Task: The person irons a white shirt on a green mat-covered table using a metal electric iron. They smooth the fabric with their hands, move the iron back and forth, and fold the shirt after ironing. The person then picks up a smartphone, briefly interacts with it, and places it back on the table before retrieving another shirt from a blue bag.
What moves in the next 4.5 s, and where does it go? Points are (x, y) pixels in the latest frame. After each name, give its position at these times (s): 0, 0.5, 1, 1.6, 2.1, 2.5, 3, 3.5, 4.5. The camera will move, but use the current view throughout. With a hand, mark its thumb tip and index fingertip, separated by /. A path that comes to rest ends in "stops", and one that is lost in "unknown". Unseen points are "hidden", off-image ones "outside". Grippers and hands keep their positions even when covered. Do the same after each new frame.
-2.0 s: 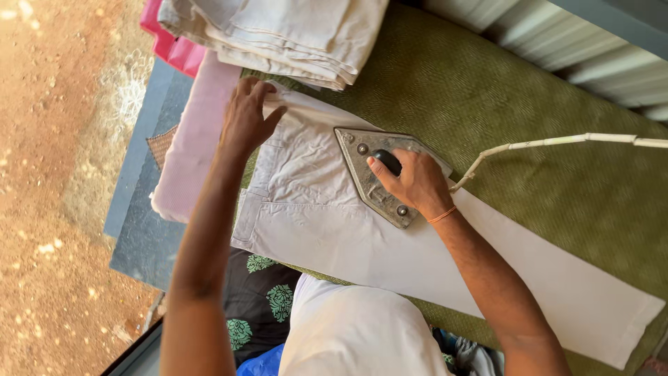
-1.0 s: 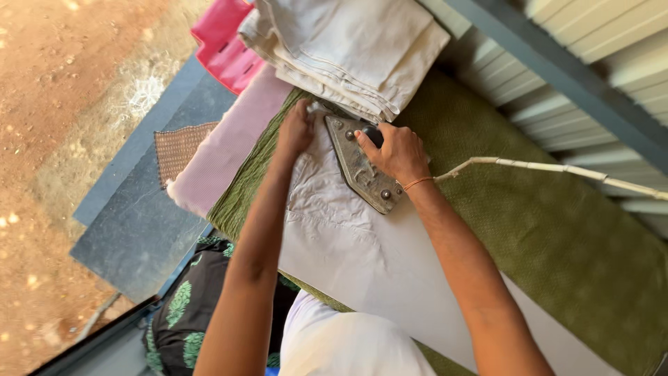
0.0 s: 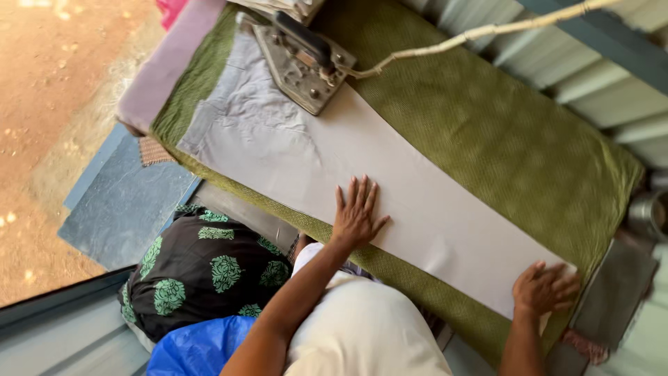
metal electric iron with black handle: (304, 63) (304, 63) (304, 63) (317, 64) (355, 128) (331, 121) (312, 107) (288, 81) (267, 74)
white trousers: (381, 193) (375, 185) (355, 175) (357, 173) (341, 160) (330, 165) (340, 174) (341, 162) (329, 157)
left hand: (388, 213)/(371, 178) (276, 173)/(249, 160) (242, 65)/(232, 69) (241, 57)/(233, 63) (240, 61)/(233, 67) (241, 59)/(234, 64) (245, 58)/(240, 65) (243, 61)/(238, 69) (230, 88)/(225, 90)
right hand: (539, 256)/(567, 258) (527, 250)/(554, 261) (344, 78)/(357, 53) (317, 44)/(327, 44) (351, 114)/(362, 122) (327, 108)/(339, 112) (301, 93)/(318, 98) (272, 57)/(294, 71) (239, 60)/(264, 55)

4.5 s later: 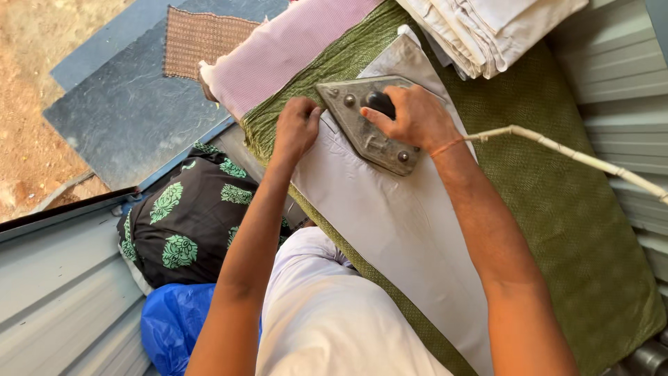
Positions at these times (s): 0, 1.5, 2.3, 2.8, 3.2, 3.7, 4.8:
metal electric iron with black handle: (376, 120) (384, 116) (385, 121) (391, 123) (481, 225) (527, 324) (575, 319)
white trousers: (407, 219) (436, 226) (431, 185) stops
left hand: (321, 113)/(313, 111) (392, 218)/(368, 190) (367, 98)/(369, 93) (393, 109)/(392, 97) (503, 223)/(511, 216) (471, 264)/(475, 232) (495, 239)/(479, 201)
right hand: (361, 112)/(387, 108) (579, 360)/(603, 362) (448, 168)/(459, 143) (400, 115)/(402, 107) (506, 230)/(502, 237) (523, 325)/(528, 317) (569, 305)/(556, 292)

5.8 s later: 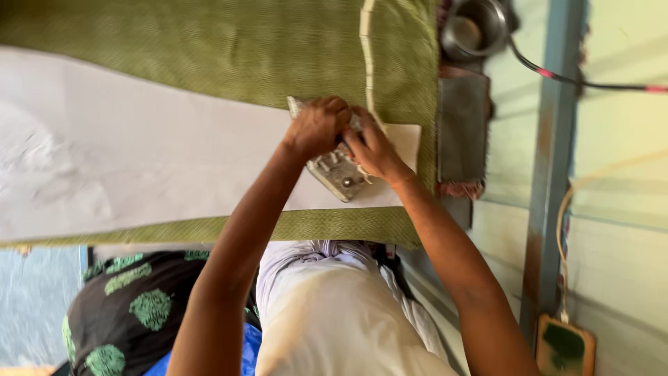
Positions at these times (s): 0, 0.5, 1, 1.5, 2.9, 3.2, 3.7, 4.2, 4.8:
metal electric iron with black handle: (336, 149) (401, 159) (426, 146) (425, 166) (417, 141) (410, 152) (406, 65) (375, 29) (375, 29)
white trousers: (157, 157) (157, 157) (157, 157) (157, 157) (157, 157) (157, 157) (157, 157) (152, 151) (109, 163)
left hand: (341, 127)/(346, 111) (377, 148)/(382, 140) (417, 130)/(433, 125) (421, 151)/(430, 127) (267, 133)/(234, 110) (275, 142)/(242, 120) (271, 140)/(237, 118) (263, 152)/(249, 140) (177, 184)/(168, 158)
right hand: (347, 129)/(350, 106) (392, 150)/(387, 135) (425, 129)/(424, 123) (436, 157)/(438, 147) (447, 101)/(467, 87) (416, 144)/(417, 140) (409, 44)/(409, 59) (399, 180)/(417, 177) (253, 199)/(237, 173)

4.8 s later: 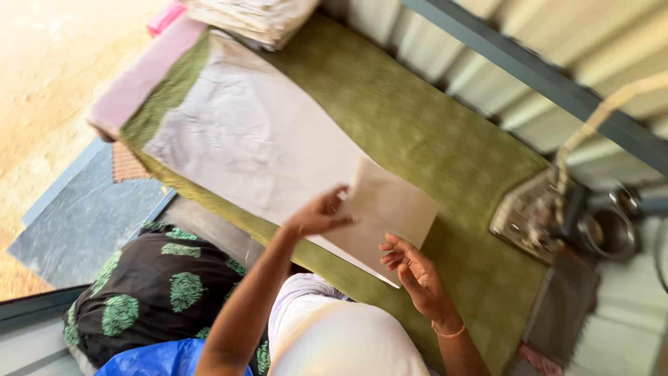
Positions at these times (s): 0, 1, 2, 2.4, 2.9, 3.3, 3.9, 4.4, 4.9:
white trousers: (297, 167) (281, 165) (315, 131) (367, 159) (326, 184) (358, 196) (359, 204) (368, 212) (372, 195)
left hand: (349, 215)/(351, 195) (176, 138)/(166, 125) (168, 143)/(133, 141) (225, 162)/(238, 167) (251, 153)/(242, 152) (351, 214)/(346, 180) (361, 173)/(351, 145) (329, 219)/(326, 194) (304, 218)/(307, 193)
right hand: (402, 263)/(398, 238) (343, 187)/(365, 169) (265, 109)/(262, 82) (456, 182)/(475, 160) (404, 238)/(422, 230) (382, 228)/(377, 225) (399, 248)/(405, 249) (396, 248)/(400, 260) (380, 218)/(387, 203)

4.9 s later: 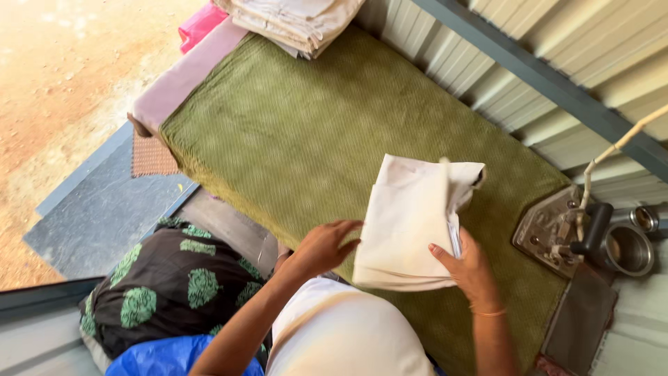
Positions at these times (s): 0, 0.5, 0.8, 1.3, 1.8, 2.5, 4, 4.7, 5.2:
white trousers: (412, 225) (325, 231) (292, 60) (302, 17) (302, 17) hidden hidden hidden hidden
left hand: (363, 245)/(364, 221) (268, 192)/(283, 186) outside/(257, 2) (259, 64)/(263, 44) (215, 110)/(194, 96) (342, 226)/(353, 196) outside outside outside
right hand: (432, 249)/(437, 235) (380, 220)/(361, 194) (346, 48)/(343, 25) (303, 80)/(311, 57) (322, 223)/(345, 206) outside outside outside outside

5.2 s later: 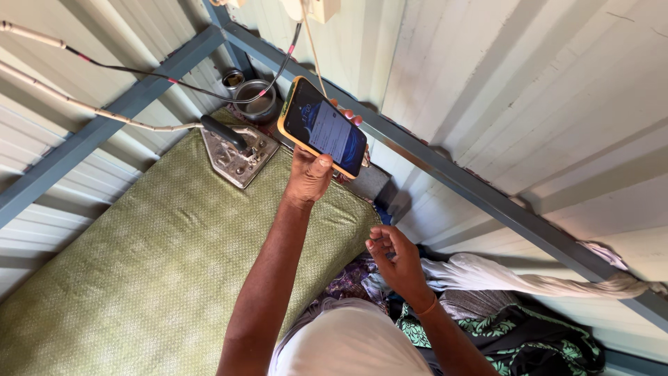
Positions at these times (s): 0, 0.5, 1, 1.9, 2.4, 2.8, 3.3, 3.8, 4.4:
smartphone in orange and green case: (323, 127) (438, 177) (477, 176) (511, 201) (523, 195) (536, 198) (531, 193) (540, 198) (527, 195)
left hand: (330, 160)/(333, 104) (428, 196)/(443, 149) (463, 188)/(485, 160) (265, 293)/(243, 281) (274, 304)/(255, 292) (284, 305)/(266, 293) (280, 304)/(262, 292) (280, 295)/(261, 283) (268, 307)/(258, 305)
right hand: (369, 245)/(373, 231) (471, 210)/(479, 193) (498, 196)/(504, 199) (472, 214)/(514, 204) (497, 195)/(552, 191) (537, 209)/(572, 199) (551, 207)/(581, 197) (560, 215)/(594, 214) (346, 222)/(355, 201)

